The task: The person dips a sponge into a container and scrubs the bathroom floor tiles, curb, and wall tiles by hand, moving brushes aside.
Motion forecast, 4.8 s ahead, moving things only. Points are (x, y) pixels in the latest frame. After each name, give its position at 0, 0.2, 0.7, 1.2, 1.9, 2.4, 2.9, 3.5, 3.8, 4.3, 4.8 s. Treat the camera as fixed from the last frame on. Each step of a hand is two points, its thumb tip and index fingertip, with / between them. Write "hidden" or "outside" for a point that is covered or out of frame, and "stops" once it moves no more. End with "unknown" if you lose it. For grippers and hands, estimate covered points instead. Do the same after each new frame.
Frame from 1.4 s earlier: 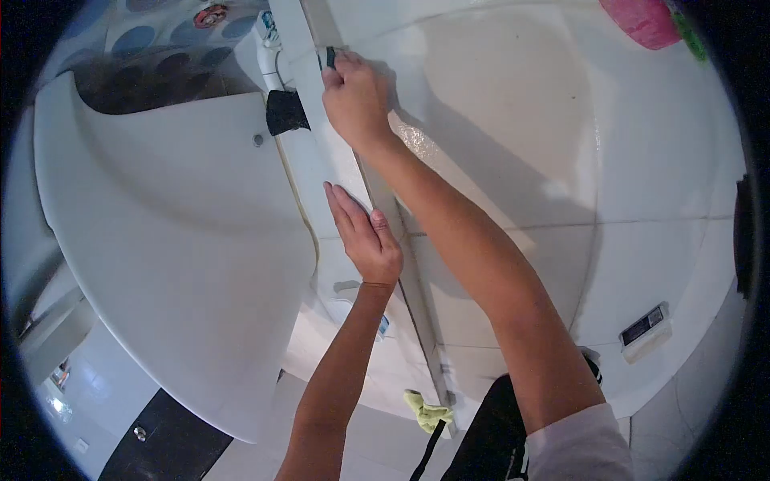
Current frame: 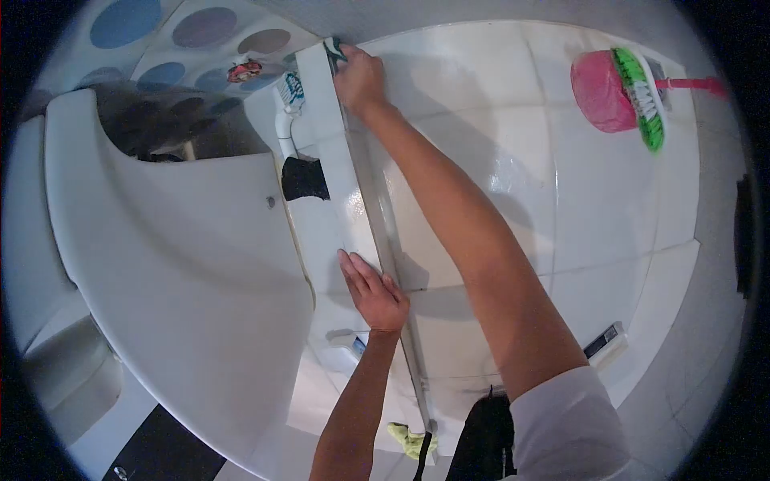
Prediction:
dark green scouring sponge: (336, 52) (342, 63) (345, 65) (341, 65) (373, 58) (367, 69) (371, 96) (358, 55) (440, 33) (346, 53) outside
right hand: (341, 65)/(341, 52) (336, 57)/(337, 50) (338, 61)/(337, 52) (339, 56)/(340, 44) (375, 82)/(362, 62) (364, 101)/(358, 77) (374, 119)/(360, 98) (351, 76)/(345, 55) (429, 49)/(441, 33) (345, 26)/(336, 38) outside

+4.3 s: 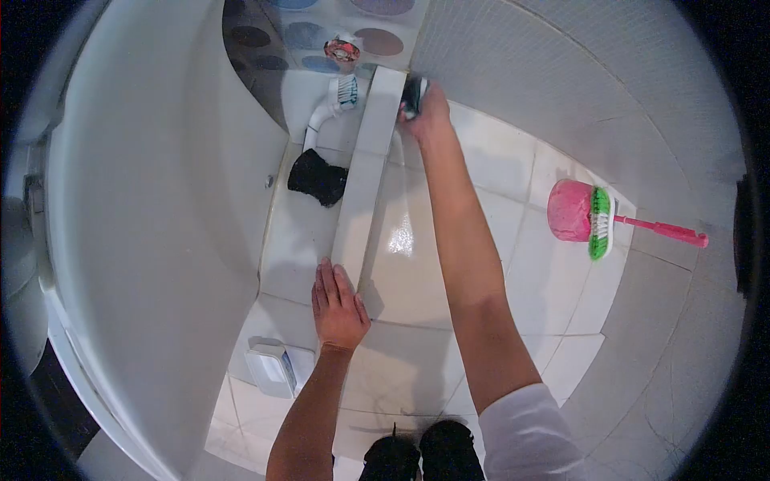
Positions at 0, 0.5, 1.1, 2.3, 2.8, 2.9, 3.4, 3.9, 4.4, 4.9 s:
dark green scouring sponge: (414, 95) (518, 55) (391, 75) outside outside outside outside outside outside hidden
right hand: (430, 76)/(415, 78) (494, 60)/(519, 31) (401, 93)/(381, 69) (322, 11)/outside outside (334, 13)/outside (380, 23)/outside outside outside unknown

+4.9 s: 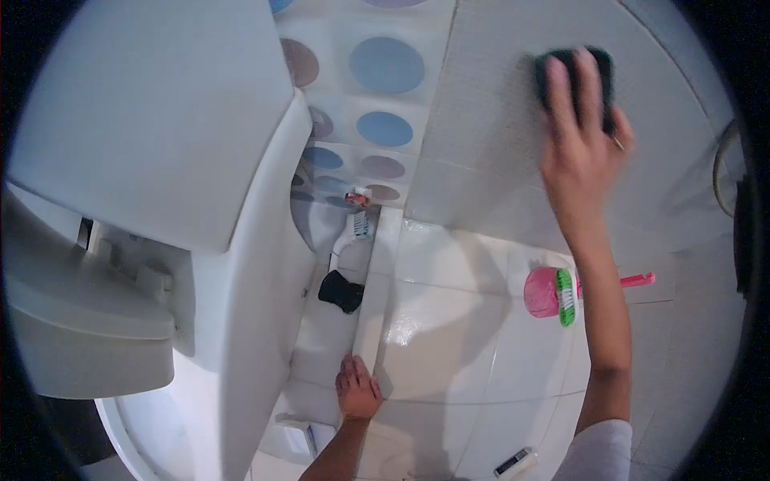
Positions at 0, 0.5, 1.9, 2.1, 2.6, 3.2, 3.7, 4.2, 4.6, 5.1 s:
dark green scouring sponge: (574, 87) (470, 173) (322, 136) (304, 166) (327, 210) (392, 211) (387, 213) (385, 230) (403, 233) (415, 285)
right hand: (561, 112)/(550, 64) (483, 193)/(459, 177) (341, 171)/(320, 153) (322, 191)/(305, 175) (341, 232)/(327, 205) (395, 238)/(386, 219) (388, 236)/(389, 222) (389, 256)/(383, 236) (400, 256)/(399, 237) (415, 306)/(411, 292)

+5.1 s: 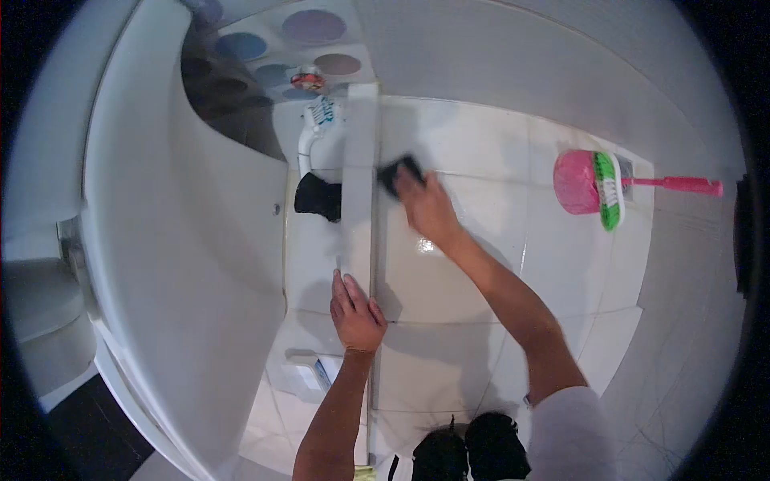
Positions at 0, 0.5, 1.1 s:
dark green scouring sponge: (401, 176) (499, 234) (493, 255)
right hand: (405, 201)/(399, 184) (499, 250)/(506, 232) (670, 167)/(663, 171)

